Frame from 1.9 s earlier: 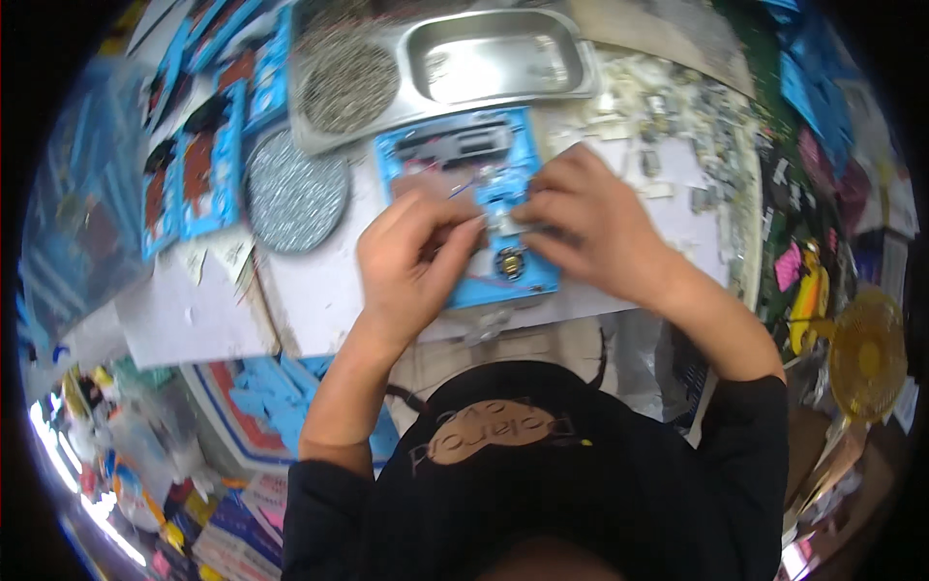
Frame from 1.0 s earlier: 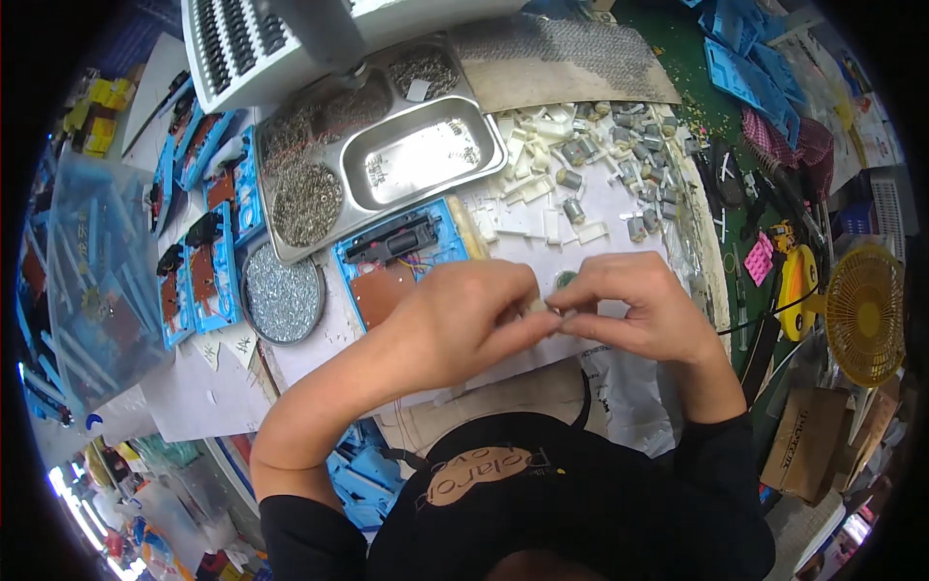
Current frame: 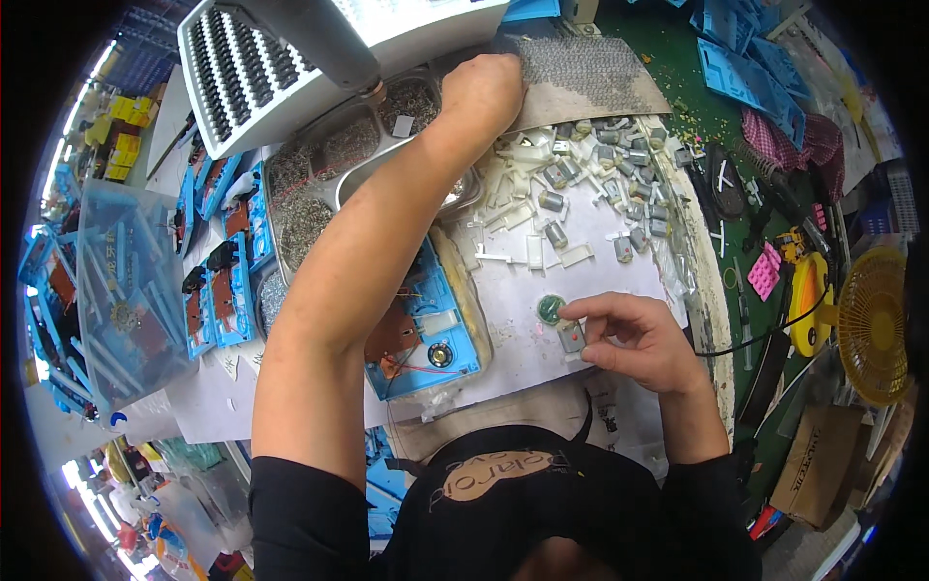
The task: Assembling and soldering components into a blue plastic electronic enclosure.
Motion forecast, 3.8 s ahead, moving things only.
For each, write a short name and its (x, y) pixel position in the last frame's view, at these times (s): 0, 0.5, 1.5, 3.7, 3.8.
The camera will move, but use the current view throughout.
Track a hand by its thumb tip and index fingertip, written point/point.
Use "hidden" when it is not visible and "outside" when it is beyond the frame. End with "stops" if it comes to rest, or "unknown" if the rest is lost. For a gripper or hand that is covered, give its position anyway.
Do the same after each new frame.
small silver motor: (572, 337) (593, 309) (469, 271) (513, 339) (501, 347)
left hand: (521, 84)/(504, 77) (502, 72)/(489, 74) (470, 311)/(466, 302) (463, 383)/(459, 365) (465, 383)/(459, 362)
right hand: (584, 357)/(560, 312) (604, 332)/(587, 284) (493, 300)/(488, 299) (524, 357)/(510, 310) (512, 366)/(496, 319)

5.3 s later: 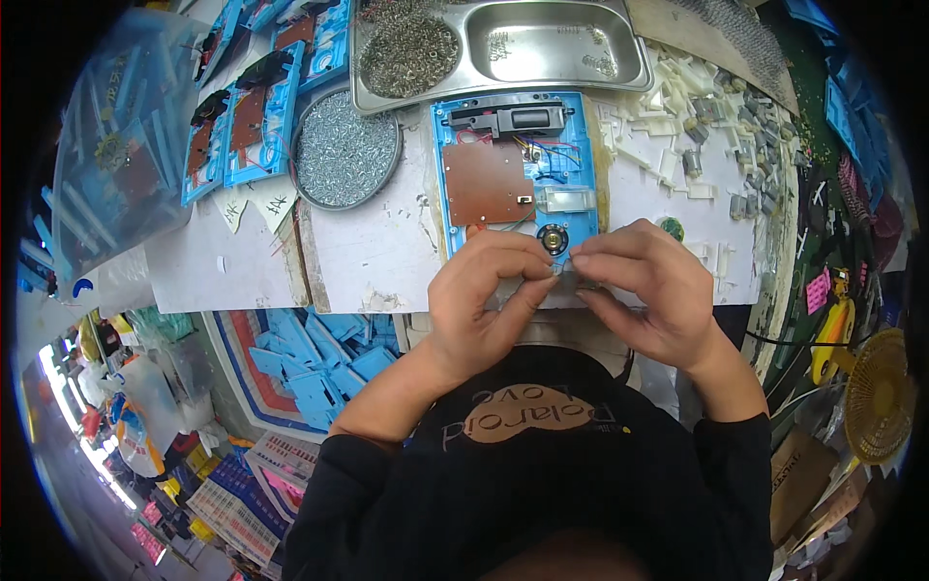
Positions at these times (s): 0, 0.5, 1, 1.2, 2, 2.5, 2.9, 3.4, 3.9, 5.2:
small silver motor: (568, 272) (637, 215) (574, 162) (570, 161) hidden hidden hidden hidden (565, 161) (565, 161)
left hand: (547, 279)/(539, 268) (522, 206)/(521, 179) (484, 199)/(497, 180) (492, 214)/(513, 189) (490, 193)/(498, 162) (460, 172)/(451, 142) (478, 139)/(478, 125) (545, 168)/(548, 153) (542, 166)/(550, 155) (542, 179)/(554, 162)
right hand: (585, 291)/(579, 266) (641, 234)/(644, 201) (595, 178)/(588, 148) (589, 176)/(581, 148) (526, 167)/(521, 149) (540, 159)/(538, 143) (566, 145)/(572, 132) (566, 174)/(581, 158) (846, 275)/(844, 264) (681, 267)/(677, 228)

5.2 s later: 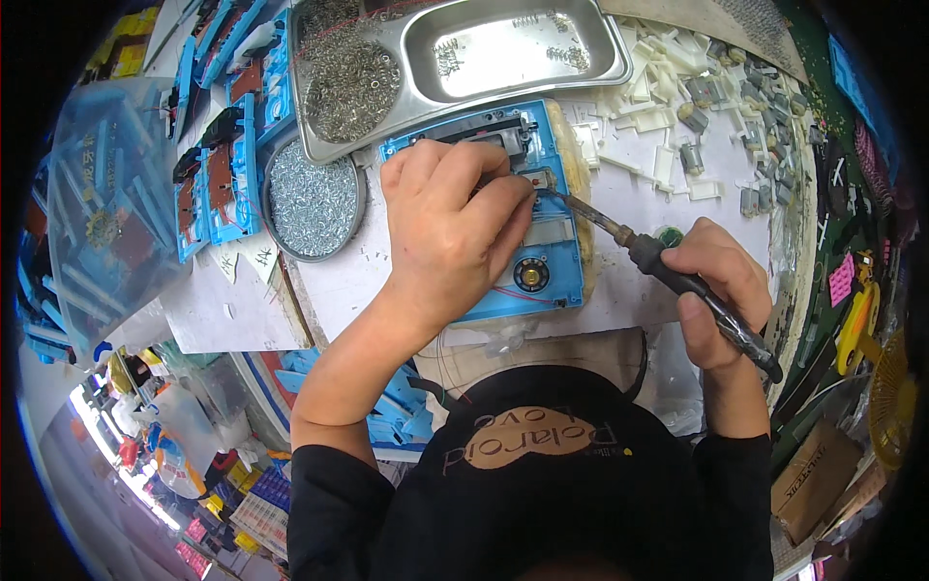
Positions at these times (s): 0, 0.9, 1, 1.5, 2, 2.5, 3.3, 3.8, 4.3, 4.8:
black soldering iron: (679, 279) (704, 274) (705, 273) (704, 265) (701, 268) (706, 270) (677, 259) (675, 258) (676, 258) (684, 260)
left hand: (515, 204)/(523, 188) (514, 202)/(525, 187) (514, 202)/(525, 187) (455, 193)/(451, 172) (469, 227)/(476, 211) (518, 184)/(526, 169) (512, 192)/(525, 176) stops
right hand: (677, 297)/(672, 251) (706, 295)/(700, 243) (707, 294)/(701, 243) (708, 286)/(705, 235) (706, 290)/(704, 239) (710, 292)/(705, 242) (670, 274)/(669, 229) (671, 275)/(670, 231) (673, 275)/(671, 231) (680, 277)/(681, 232)

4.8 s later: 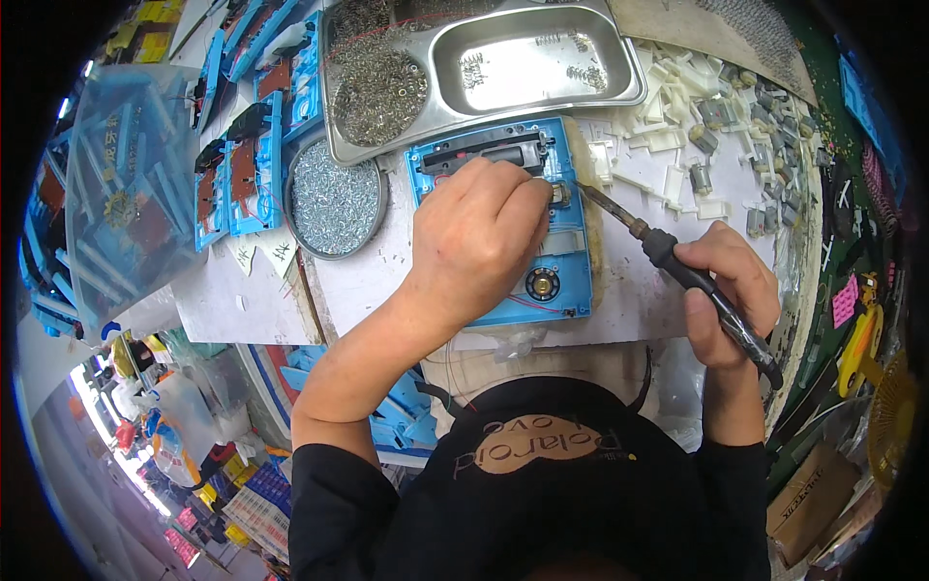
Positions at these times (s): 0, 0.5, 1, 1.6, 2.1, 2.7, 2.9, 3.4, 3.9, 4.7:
black soldering iron: (688, 275) (693, 275) (697, 273) (692, 261) (546, 166) (589, 184) (644, 233) (617, 272) (615, 269) (630, 270)
left hand: (530, 204)/(539, 193) (529, 205)/(543, 189) (506, 246)/(535, 225) (495, 208)/(498, 202) (491, 202)/(492, 194) (497, 197)/(484, 196) (492, 194)/(480, 193) stops
right hand: (684, 291)/(686, 248) (690, 292)/(691, 249) (696, 291)/(698, 242) (691, 279)/(692, 228) (533, 194)/(499, 133) (563, 201)/(550, 149) (620, 241)/(636, 195) (598, 268)/(599, 243) (598, 264)/(595, 243) (612, 265)/(611, 239)

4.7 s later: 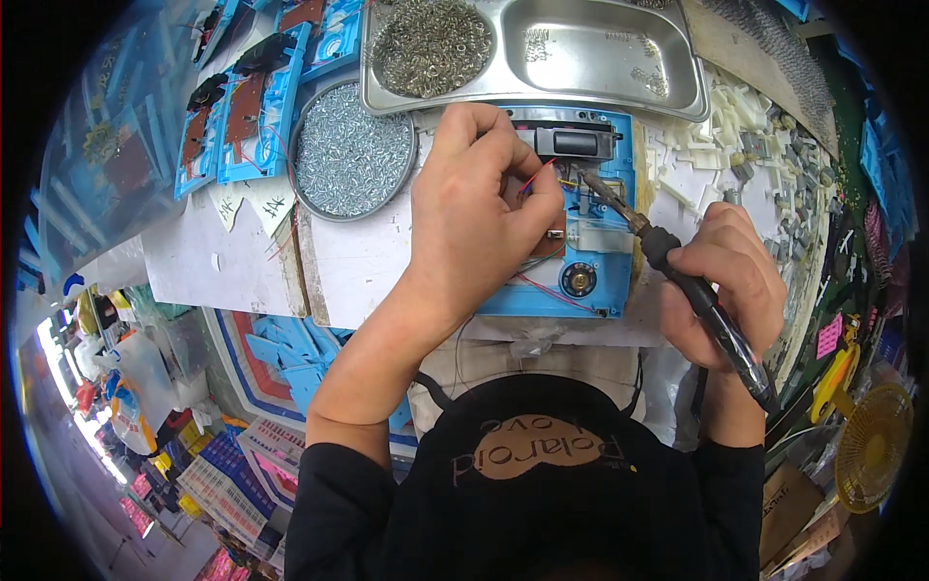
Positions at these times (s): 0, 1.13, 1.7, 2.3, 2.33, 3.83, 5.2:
black soldering iron: (688, 282) (675, 266) (683, 276) (694, 286) (694, 286) (673, 266) (695, 290)
right hand: (664, 273)/(682, 249) (651, 261)/(662, 233) (660, 269)/(673, 243) (669, 277)/(688, 254) (669, 277)/(689, 255) (649, 258)/(660, 235) (672, 279)/(690, 259)

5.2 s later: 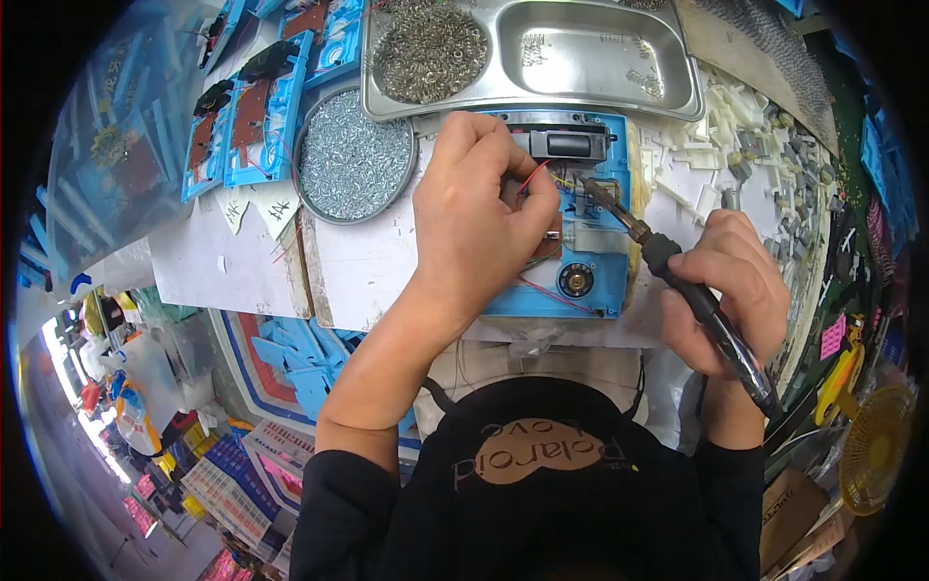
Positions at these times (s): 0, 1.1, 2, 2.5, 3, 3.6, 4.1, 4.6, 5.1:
black soldering iron: (690, 288) (697, 286) (772, 280) (641, 196) (740, 314) (652, 226) (641, 218) (696, 261) (706, 333)
thin red wire: (536, 173) (532, 173) (508, 159) (495, 151) stops
left hand: (539, 178)/(525, 175) (523, 176)/(520, 171) (581, 228)/(592, 218) (577, 220)/(573, 211) (562, 254)/(568, 243) (568, 244)/(570, 234) (565, 240)/(567, 231) (565, 249)/(569, 234) (556, 258)/(565, 248)
right hand: (668, 278)/(683, 257) (673, 278)/(691, 255) (736, 301)/(769, 249) (617, 217)/(618, 158) (705, 334)/(737, 296) (617, 255)/(644, 183) (603, 240)/(630, 174) (656, 273)/(692, 217) (695, 340)/(698, 313)

